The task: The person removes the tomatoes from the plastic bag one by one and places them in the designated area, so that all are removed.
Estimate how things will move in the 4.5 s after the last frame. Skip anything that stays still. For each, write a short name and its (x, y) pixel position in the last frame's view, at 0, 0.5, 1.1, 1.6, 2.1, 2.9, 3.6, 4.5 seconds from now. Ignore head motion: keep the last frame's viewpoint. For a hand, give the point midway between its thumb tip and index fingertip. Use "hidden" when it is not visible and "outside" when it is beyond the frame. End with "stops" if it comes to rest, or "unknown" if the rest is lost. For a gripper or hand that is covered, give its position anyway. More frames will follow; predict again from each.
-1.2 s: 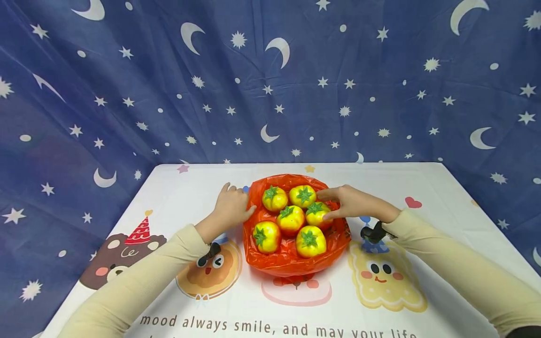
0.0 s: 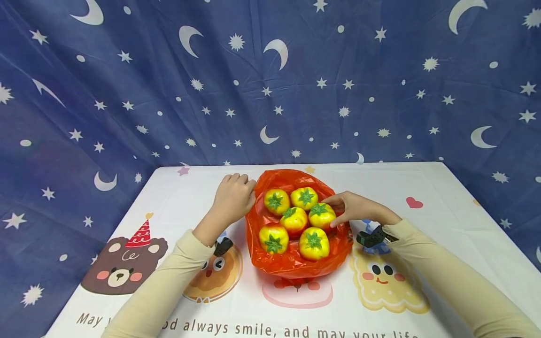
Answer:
yellow-red tomato: (322, 216) (329, 212) (349, 180) (361, 167) (363, 174) (367, 185) stops
right hand: (323, 215) (330, 208) (353, 177) (366, 166) (367, 174) (371, 183) (374, 183) (362, 167)

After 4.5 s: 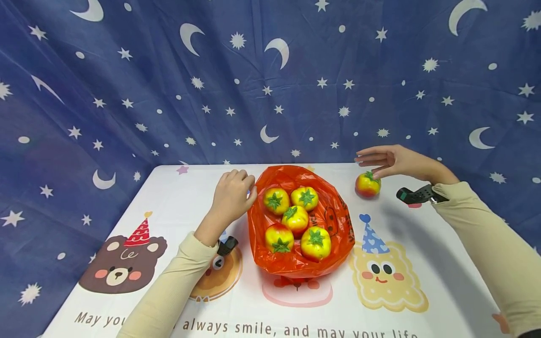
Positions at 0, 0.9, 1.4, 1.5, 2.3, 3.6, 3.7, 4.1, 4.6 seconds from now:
yellow-red tomato: (315, 243) (315, 243) (316, 244) (316, 244) (318, 235) (363, 182) (370, 180) (388, 175) (397, 181)
right hand: (362, 167) (314, 220) (314, 233) (313, 233) (317, 225) (365, 170) (372, 167) (391, 164) (402, 170)

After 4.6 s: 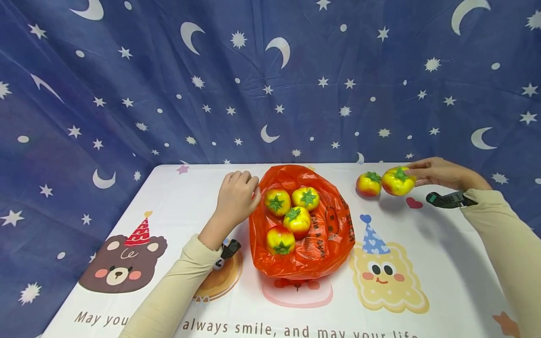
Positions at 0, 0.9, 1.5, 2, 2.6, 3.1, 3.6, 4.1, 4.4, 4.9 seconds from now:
yellow-red tomato: (398, 181) (397, 193) stops
right hand: (403, 171) (403, 183) (402, 184) (404, 183) (406, 183) (409, 188) (409, 189) (410, 188) (413, 182) (419, 171)

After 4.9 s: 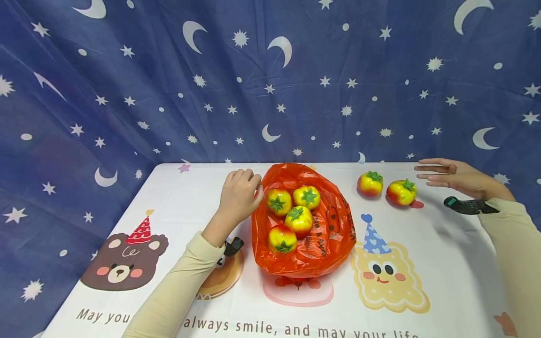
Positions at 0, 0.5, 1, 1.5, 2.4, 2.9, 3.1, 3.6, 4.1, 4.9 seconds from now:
right hand: (420, 171) (404, 161) (367, 165) (337, 175) (309, 202) (307, 211) (304, 213) (305, 216) (308, 219) (311, 220)

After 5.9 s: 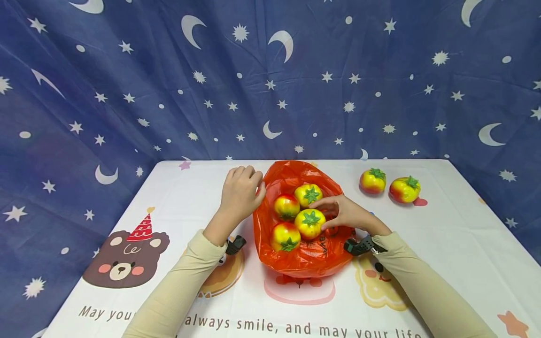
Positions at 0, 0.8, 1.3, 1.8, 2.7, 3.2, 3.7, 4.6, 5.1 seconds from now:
yellow-red tomato: (310, 223) (316, 219) (319, 217) (320, 214) (328, 196) (340, 186) (361, 175) (404, 166) (423, 170)
right hand: (314, 218) (320, 214) (324, 211) (324, 209) (333, 193) (344, 184) (367, 172) (412, 165) (430, 168)

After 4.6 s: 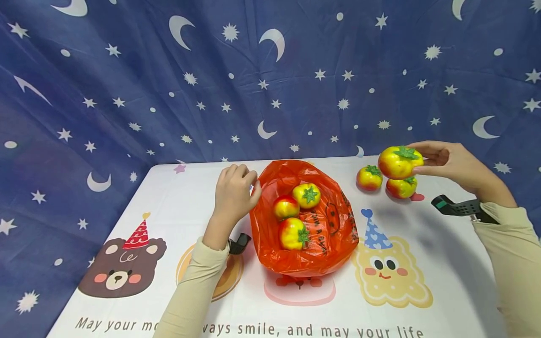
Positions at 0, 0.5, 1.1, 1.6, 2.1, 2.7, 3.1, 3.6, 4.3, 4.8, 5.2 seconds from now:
yellow-red tomato: (400, 162) (419, 166) (434, 171) (442, 178) (444, 184) (442, 191) (442, 195) (440, 198) stops
right hand: (408, 161) (426, 164) (442, 170) (450, 178) (450, 184) (448, 190) (450, 194) (447, 196) stops

